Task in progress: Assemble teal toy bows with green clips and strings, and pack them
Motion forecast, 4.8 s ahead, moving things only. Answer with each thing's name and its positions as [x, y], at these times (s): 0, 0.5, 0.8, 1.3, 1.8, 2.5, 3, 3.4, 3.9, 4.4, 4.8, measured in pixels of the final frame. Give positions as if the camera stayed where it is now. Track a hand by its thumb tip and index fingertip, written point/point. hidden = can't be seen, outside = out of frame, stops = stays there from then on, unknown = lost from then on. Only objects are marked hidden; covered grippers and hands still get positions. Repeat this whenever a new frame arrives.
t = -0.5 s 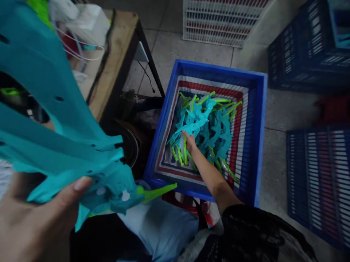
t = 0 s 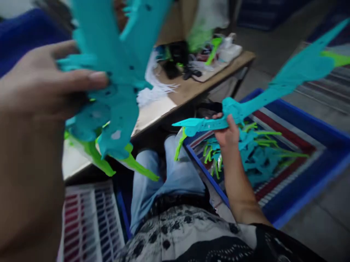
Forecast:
teal toy bow with green tips: hidden [117, 144] [148, 156] [151, 155] [147, 153] [146, 156] [148, 153] [147, 154] [146, 154] [144, 154] [142, 154]
teal toy bow with green tips: hidden [131, 149] [153, 164] [150, 167] [152, 186] [151, 188] stops
teal toy bow with green tips: [231, 114] [160, 174] [146, 203] stops
small green clip: hidden hidden hidden hidden hidden [106, 135] [145, 153] [148, 155] [148, 155] [144, 153] [142, 153]
right hand: [231, 115]/[223, 114] [153, 177]/[155, 173] [147, 202]/[149, 205] [152, 175]/[144, 159] [169, 195]/[150, 190] [107, 138]/[106, 138] [147, 157]/[147, 156] [148, 157]/[147, 154] [148, 158]/[144, 147] [174, 89]/[175, 89] [181, 92]/[181, 92]

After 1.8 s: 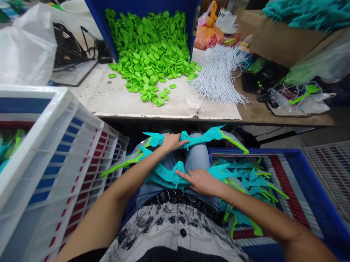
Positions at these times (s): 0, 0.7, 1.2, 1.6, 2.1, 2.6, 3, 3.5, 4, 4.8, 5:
teal toy bow with green tips: [184, 140] [184, 142] [186, 141] [187, 141] [184, 140] [182, 139] [182, 138] [193, 138] [180, 136] stops
small green clip: hidden [162, 100] [189, 140] [188, 142] [185, 141] [183, 137] [182, 137] stops
white string: hidden hidden hidden hidden hidden [239, 98] [244, 104] [253, 118] [247, 139] [245, 144] [245, 143]
left hand: [188, 142]/[179, 138] [182, 153]/[184, 136] [185, 143]/[187, 135] [190, 136]/[190, 136] [190, 136]/[188, 135] [188, 132]/[184, 132] [187, 129]/[184, 126] [210, 133]/[207, 133] [234, 161]/[232, 161] [241, 165]/[242, 165] [243, 165]/[243, 165]
right hand: [190, 189]/[176, 174] [162, 103]/[160, 102] [191, 145]/[187, 143] [188, 145]/[186, 141] [184, 144]/[184, 132] [244, 102]/[243, 102] [251, 110]/[249, 110] [256, 136]/[255, 137] [248, 161]/[246, 163] [245, 162]/[243, 162] [244, 163]/[242, 162]

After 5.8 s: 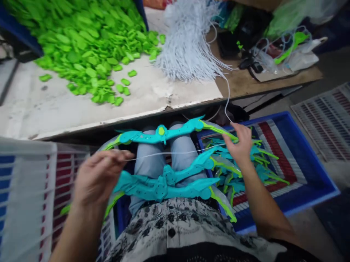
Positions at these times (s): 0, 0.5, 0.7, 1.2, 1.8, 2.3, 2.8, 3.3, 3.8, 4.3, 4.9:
teal toy bow with green tips: [161, 134] [157, 132] [166, 136] [169, 137] [169, 137] [168, 138] [156, 145] [141, 154] [140, 157] [139, 155] [143, 156]
white string: [202, 138] [167, 158] [143, 160] [149, 147] [150, 146] [150, 146] [147, 144] [137, 152] [145, 145] [154, 137] [158, 136]
right hand: [219, 136]/[222, 123] [148, 136]/[140, 130] [152, 139]/[146, 132] [154, 141]/[148, 135] [154, 141]/[148, 136] [153, 141]/[148, 136] [137, 135]/[135, 132] [67, 138]/[77, 137] [49, 100]/[58, 103] [51, 126]/[56, 126] [46, 134]/[46, 135]

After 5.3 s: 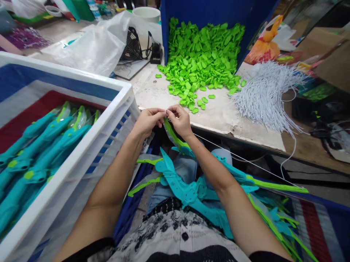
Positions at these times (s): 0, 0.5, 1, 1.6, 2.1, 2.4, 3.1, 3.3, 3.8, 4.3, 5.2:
teal toy bow with green tips: [211, 160] [214, 159] [214, 156] [214, 154] [216, 153] [218, 154] [219, 154] [219, 154] [217, 154] [226, 155] outside
small green clip: hidden hidden [205, 107] [217, 113] [221, 118] [215, 158] [216, 158] [216, 158] [215, 157] [227, 158] outside
white string: [235, 154] [235, 156] [220, 144] [214, 134] [210, 132] [208, 132] [209, 131] [208, 131] [205, 132] [231, 132] outside
left hand: [167, 114]/[167, 116] [172, 117]/[172, 118] [162, 116]/[162, 119] [208, 152]/[209, 143] [213, 154]/[210, 151] [213, 154]/[214, 152] [213, 154]/[213, 152] [215, 155]/[211, 152] [214, 157]/[207, 152] [212, 150]/[227, 140] [15, 213]/[12, 195]
right hand: [167, 111]/[167, 113] [172, 114]/[172, 117] [175, 110]/[175, 113] [217, 114]/[215, 111] [216, 124]/[215, 121] [213, 166]/[210, 161] [213, 164]/[211, 161] [213, 162]/[211, 158] [209, 159]/[216, 148] [219, 161]/[226, 142] [201, 160]/[199, 154]

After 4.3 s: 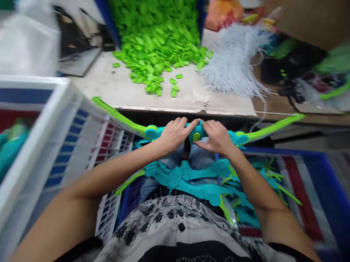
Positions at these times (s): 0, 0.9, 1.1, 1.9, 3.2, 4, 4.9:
teal toy bow with green tips: [196, 133] outside [6, 232] outside hidden hidden hidden
teal toy bow with green tips: [186, 171] [186, 171] [186, 171] [184, 170] [185, 140] hidden [189, 139]
teal toy bow with green tips: [176, 180] [176, 180] [176, 180] [176, 180] [184, 168] stops
small green clip: [196, 136] outside [8, 229] outside hidden hidden hidden
small green clip: [174, 94] [174, 94] [174, 94] [174, 94] [174, 88] [195, 103] [190, 140]
white string: [200, 109] outside outside hidden hidden hidden hidden
left hand: [185, 132]/[197, 119] outside [46, 223]/[44, 207] unknown
right hand: [194, 141]/[198, 121] [179, 145]/[178, 139] unknown

